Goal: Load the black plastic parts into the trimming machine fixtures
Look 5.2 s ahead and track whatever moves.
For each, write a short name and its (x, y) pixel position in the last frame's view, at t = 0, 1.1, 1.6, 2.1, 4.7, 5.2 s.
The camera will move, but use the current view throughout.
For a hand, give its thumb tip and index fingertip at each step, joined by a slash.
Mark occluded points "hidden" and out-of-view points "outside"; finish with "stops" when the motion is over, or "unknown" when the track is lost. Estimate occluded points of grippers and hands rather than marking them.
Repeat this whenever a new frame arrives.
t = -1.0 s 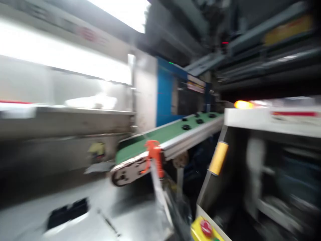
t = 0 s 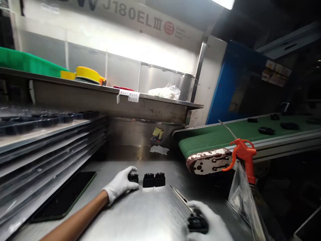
black plastic part: (160, 179) (167, 209) (189, 229) (182, 226) hidden hidden
black plastic part: (148, 181) (148, 195) (153, 204) (159, 215) hidden hidden
left hand: (139, 185)/(137, 172) (154, 196)/(152, 191) unknown

